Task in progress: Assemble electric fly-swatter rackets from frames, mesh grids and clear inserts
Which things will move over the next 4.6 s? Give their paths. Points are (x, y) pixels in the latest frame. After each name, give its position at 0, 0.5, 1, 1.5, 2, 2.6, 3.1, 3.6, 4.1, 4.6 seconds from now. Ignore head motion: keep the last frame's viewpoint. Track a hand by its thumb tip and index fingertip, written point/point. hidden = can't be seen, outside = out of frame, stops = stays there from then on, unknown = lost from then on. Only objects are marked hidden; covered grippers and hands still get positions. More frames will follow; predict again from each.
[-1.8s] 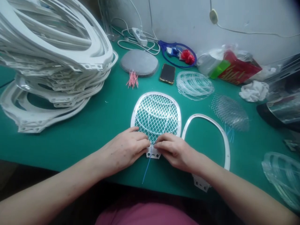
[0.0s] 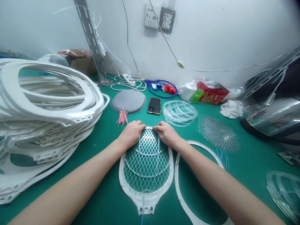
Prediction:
white racket head with mesh and clear insert: (147, 162) (146, 164) (146, 164) (146, 165) (146, 165) (146, 165) (146, 165) (146, 162) (152, 149) (153, 148)
left hand: (143, 128)/(146, 128) (144, 127)/(147, 128) (143, 127)/(147, 128) (144, 128)/(147, 129) (145, 129)/(146, 129) (145, 128)/(146, 129) (145, 128)/(146, 129) (143, 126)/(144, 128) (143, 124)/(143, 121) (160, 182)/(158, 181)
right hand: (157, 129)/(152, 128) (156, 128)/(152, 128) (154, 126)/(150, 126) (155, 128)/(150, 129) (154, 128)/(150, 129) (155, 128)/(149, 128) (154, 128)/(149, 128) (159, 126)/(156, 125) (161, 125)/(159, 121) (167, 205)/(160, 204)

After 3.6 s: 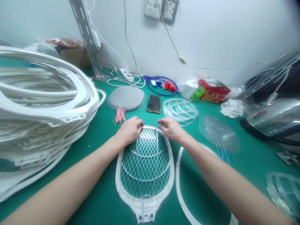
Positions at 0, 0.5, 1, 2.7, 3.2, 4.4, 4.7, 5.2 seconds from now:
white racket head with mesh and clear insert: (145, 164) (151, 149) (152, 147) (131, 161) (130, 136) stops
white plastic racket frame: (204, 186) (204, 186) (204, 186) (204, 186) (193, 179) (199, 177) stops
diamond metal mesh with blue wire: hidden hidden hidden hidden hidden (230, 129) (232, 128) (234, 123)
left hand: (142, 126)/(143, 128) (143, 123)/(142, 120) (161, 187)/(159, 185) unknown
right hand: (159, 126)/(156, 124) (162, 125)/(160, 120) (168, 213)/(161, 212) (177, 168)/(171, 160) (225, 168)/(216, 158) (240, 154)/(239, 154) (256, 135)/(258, 137) (258, 137)/(264, 134)

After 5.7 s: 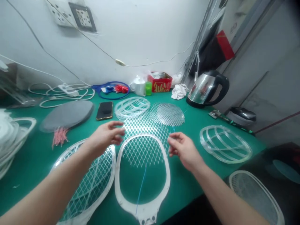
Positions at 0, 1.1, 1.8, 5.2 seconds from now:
diamond metal mesh with blue wire: (146, 141) (142, 165) (143, 153) (137, 160)
left hand: (129, 130)/(125, 124) (126, 158)/(122, 153) (141, 174)/(137, 152) unknown
right hand: (168, 138)/(171, 136) (166, 161)/(168, 157) (163, 155)/(164, 156) (236, 116)/(234, 117)

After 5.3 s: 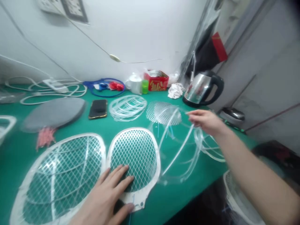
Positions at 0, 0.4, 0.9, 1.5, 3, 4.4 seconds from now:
clear ribbed plastic insert: (195, 136) (135, 162) (135, 162) (137, 163) (138, 158) (137, 159)
left hand: (127, 204)/(134, 178) (127, 206)/(132, 179) (129, 207)/(133, 179) (127, 208)/(133, 178) (128, 211)/(132, 182) (125, 205)/(137, 202)

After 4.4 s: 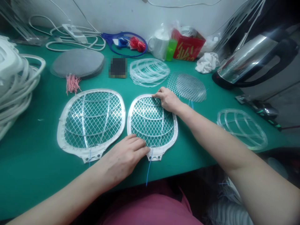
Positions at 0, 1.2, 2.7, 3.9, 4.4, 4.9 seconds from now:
white racket head with mesh and clear insert: (92, 121) (92, 121) (92, 121) (92, 121) (92, 121) (57, 139)
white plastic racket frame: (152, 122) (152, 122) (154, 116) (154, 113) (154, 115) (147, 121)
diamond metal mesh with blue wire: (152, 121) (152, 121) (154, 115) (154, 112) (154, 114) (147, 120)
clear ribbed plastic insert: (153, 122) (152, 122) (155, 116) (154, 113) (153, 115) (147, 121)
left hand: (141, 152)/(150, 154) (143, 155)/(150, 154) (156, 149)/(157, 152) (164, 141)/(157, 140) (162, 139)/(157, 139) (113, 118)/(114, 116)
right hand: (160, 97)/(152, 97) (161, 157)/(153, 154) (166, 157)/(161, 156) (171, 154)/(164, 153) (172, 155)/(164, 154) (172, 121)/(170, 115)

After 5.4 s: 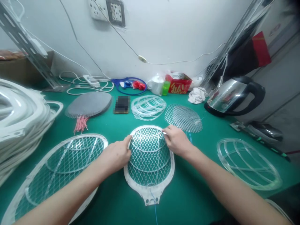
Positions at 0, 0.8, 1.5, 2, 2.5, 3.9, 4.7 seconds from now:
fine grey mesh with red wire: hidden hidden (78, 103) (76, 104) (83, 96) (150, 155) (152, 154)
left hand: (129, 147)/(130, 137) (94, 123)/(93, 125) (71, 113)/(75, 118) (72, 116)/(66, 120) (75, 105)/(75, 100) (138, 142)/(131, 137) (139, 143)/(133, 136)
right hand: (165, 135)/(162, 135) (155, 130)/(149, 132) (93, 104)/(100, 108) (81, 109)/(78, 115) (107, 91)/(114, 94) (169, 148)/(169, 142) (168, 149)/(171, 145)

